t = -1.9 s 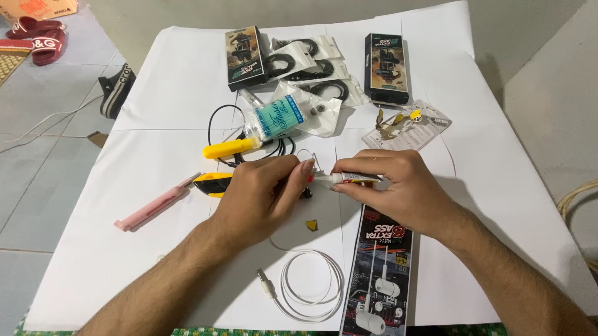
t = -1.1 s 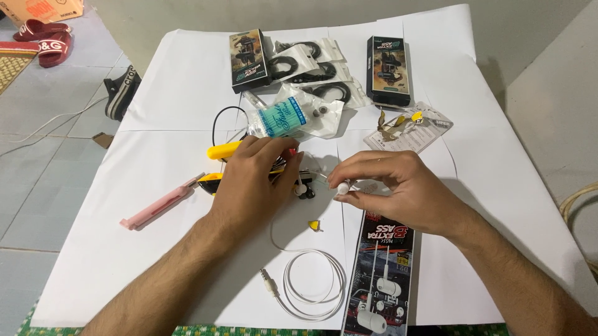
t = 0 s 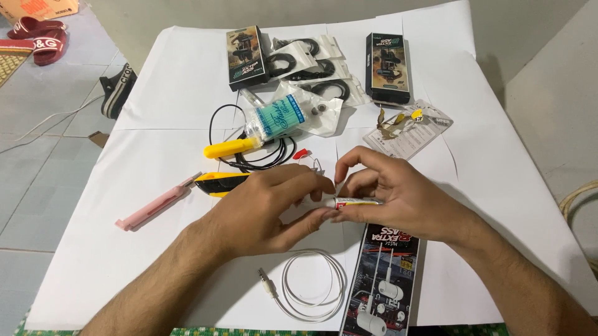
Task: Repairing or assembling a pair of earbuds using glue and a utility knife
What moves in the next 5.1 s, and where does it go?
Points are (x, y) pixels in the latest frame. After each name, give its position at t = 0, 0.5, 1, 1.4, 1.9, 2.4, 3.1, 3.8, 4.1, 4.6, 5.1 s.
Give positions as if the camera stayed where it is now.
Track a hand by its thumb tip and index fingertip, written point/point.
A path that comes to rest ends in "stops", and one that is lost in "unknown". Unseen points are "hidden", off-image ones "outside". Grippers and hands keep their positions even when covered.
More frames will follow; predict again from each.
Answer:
small metal glue tube: (355, 203) (350, 200) (342, 193) (345, 191) (339, 192) (336, 194) (340, 190) (350, 193) (350, 193) (343, 193) (348, 193)
white pointed glue nozzle: (328, 202) (326, 200) (315, 191) (307, 184) hidden hidden hidden hidden hidden hidden hidden
left hand: (325, 213)/(327, 195) (324, 206)/(321, 200) (321, 192)/(318, 201) (326, 197)/(317, 178) (323, 182)/(309, 179) (316, 164)/(305, 200) (309, 158)/(301, 184) (316, 205)/(316, 199) (304, 188)/(310, 169) (319, 201)/(332, 185) (319, 204)/(332, 184)
right hand: (344, 216)/(337, 183) (344, 217)/(337, 215) (336, 209)/(321, 189) (334, 208)/(321, 180) (335, 203)/(326, 188) (334, 197)/(327, 187) (335, 195)/(325, 178) (348, 214)/(327, 192) (348, 211)/(330, 190) (347, 216)/(330, 193) (347, 210)/(336, 208)

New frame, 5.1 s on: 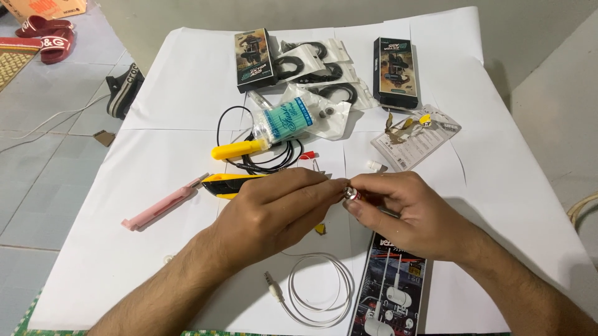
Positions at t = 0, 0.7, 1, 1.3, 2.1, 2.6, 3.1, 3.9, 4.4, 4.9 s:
small metal glue tube: (357, 196) (347, 199) (349, 199) (348, 199) (366, 201) (369, 201) (364, 185) (388, 170) (379, 204) (374, 205)
left hand: (328, 206)/(343, 186) (327, 203)/(340, 183) (322, 210)/(342, 188) (324, 210)/(342, 190) (320, 196)/(328, 186) (331, 215)/(337, 200) (337, 194)/(361, 164) (388, 172)/(407, 188) (374, 203)/(389, 221) (374, 204)/(389, 217)
right hand: (355, 213)/(344, 211) (348, 211)/(340, 219) (351, 209)/(348, 223) (354, 209)/(349, 225) (349, 214)/(337, 203) (355, 218)/(349, 199) (355, 200)/(385, 153) (402, 186)/(393, 161) (393, 217)/(387, 197) (390, 218)/(383, 201)

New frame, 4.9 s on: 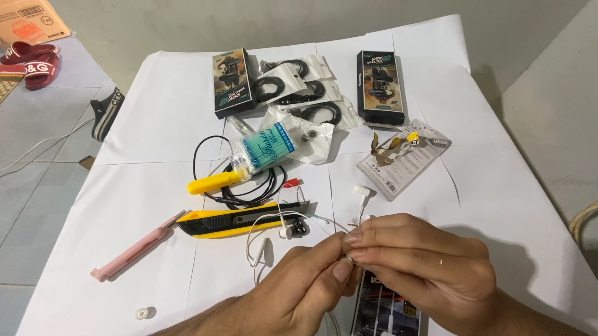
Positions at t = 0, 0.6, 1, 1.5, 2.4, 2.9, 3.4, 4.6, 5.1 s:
left hand: (344, 263)/(364, 274) (340, 271)/(363, 284) (340, 270)/(363, 288) (346, 270)/(365, 277) (348, 266)/(358, 278) (347, 269)/(357, 283) (345, 272)/(362, 278) (344, 269)/(359, 288) (343, 267)/(364, 275)
right hand: (366, 272)/(356, 256) (368, 280)/(358, 261) (370, 280)/(359, 262) (372, 279)/(360, 261) (366, 280)/(361, 257) (369, 275)/(362, 255) (368, 279)/(361, 261) (369, 279)/(361, 259) (368, 284)/(357, 262)

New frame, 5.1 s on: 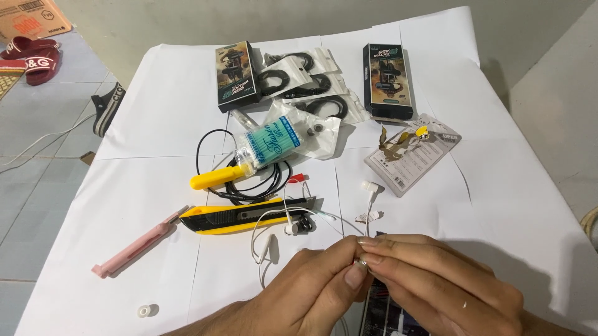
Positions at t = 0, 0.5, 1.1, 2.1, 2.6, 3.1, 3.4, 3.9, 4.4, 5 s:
small metal glue tube: (361, 266) (360, 262) (360, 261) (364, 265) (355, 267) (346, 273) (346, 277) (352, 281) (360, 268) (358, 280)
left hand: (356, 269)/(377, 277) (361, 268)/(372, 284) (361, 268)/(367, 286) (358, 269)/(375, 284) (374, 283)/(376, 257) (372, 287)/(359, 262) (368, 279)/(356, 265) (364, 282)/(358, 272) (363, 280)/(361, 259) (368, 290)/(360, 275)
right hand: (379, 286)/(368, 263) (378, 285)/(372, 264) (374, 277)/(372, 258) (380, 267)/(379, 245) (381, 264)/(378, 240) (389, 273)/(378, 253) (387, 282)/(372, 259) (388, 284)/(367, 260) (385, 282)/(375, 263) (369, 301)/(375, 276)

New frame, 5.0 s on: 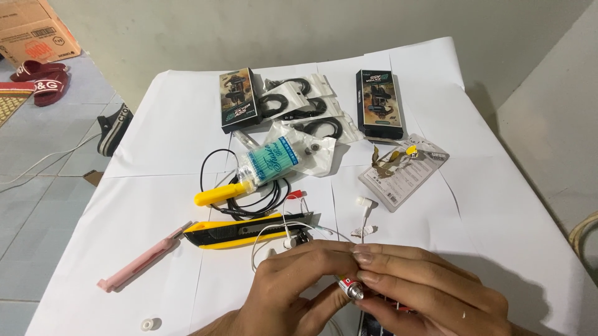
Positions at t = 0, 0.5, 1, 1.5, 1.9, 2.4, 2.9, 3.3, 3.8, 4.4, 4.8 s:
small metal glue tube: (349, 287) (351, 291) (351, 287) (348, 283) (350, 276) (395, 214) (382, 197) (377, 208) (383, 237) (382, 242) (378, 240)
yellow-handled screwdriver: (223, 193) (223, 193) (223, 193) (223, 193) (223, 193) (223, 193) (230, 198) (240, 196) (226, 179) (306, 255) (304, 252)
bag of teal cotton swabs: (271, 159) (271, 159) (271, 159) (271, 159) (271, 159) (271, 159) (271, 159) (271, 159) (271, 156) (259, 165) (259, 165)
left hand: (358, 295)/(351, 281) (359, 300)/(351, 289) (361, 298)/(348, 285) (360, 297)/(350, 282) (358, 285)/(354, 267) (285, 196)/(290, 179) (244, 199)/(228, 175) (237, 206)/(237, 192) (223, 188)/(219, 181) (323, 263)/(300, 266) (320, 260)/(296, 259)
right hand: (361, 308)/(365, 283) (361, 305)/(375, 290) (361, 307)/(373, 296) (361, 307)/(366, 297) (355, 293)/(353, 254) (395, 220)/(385, 198) (380, 205)/(375, 183) (385, 204)/(372, 196) (386, 222)/(369, 231) (380, 226)/(371, 240) (380, 226)/(372, 236)

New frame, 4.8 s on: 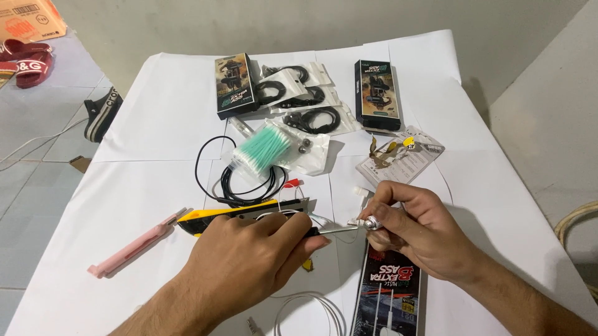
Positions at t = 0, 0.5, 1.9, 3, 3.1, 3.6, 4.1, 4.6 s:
small metal glue tube: (376, 223) (374, 220) (377, 223) (366, 248) (364, 248) (371, 249) (374, 250) (366, 246)
yellow-handled screwdriver: (305, 233) (309, 231) (309, 240) (329, 261) (329, 260) (329, 259) (328, 259) (326, 254)
left hand: (320, 241)/(296, 241) (319, 238)/(302, 242) (320, 246)/(319, 236) (324, 266)/(325, 265) (324, 265)/(323, 265) (323, 265)/(323, 270) (322, 266)/(319, 269) (317, 261)/(317, 263)
right hand: (378, 210)/(370, 220) (377, 209)/(369, 219) (377, 207)/(364, 219) (371, 235)/(356, 244) (371, 235)/(354, 242) (374, 234)/(355, 240) (377, 234)/(355, 243) (371, 241)/(363, 245)

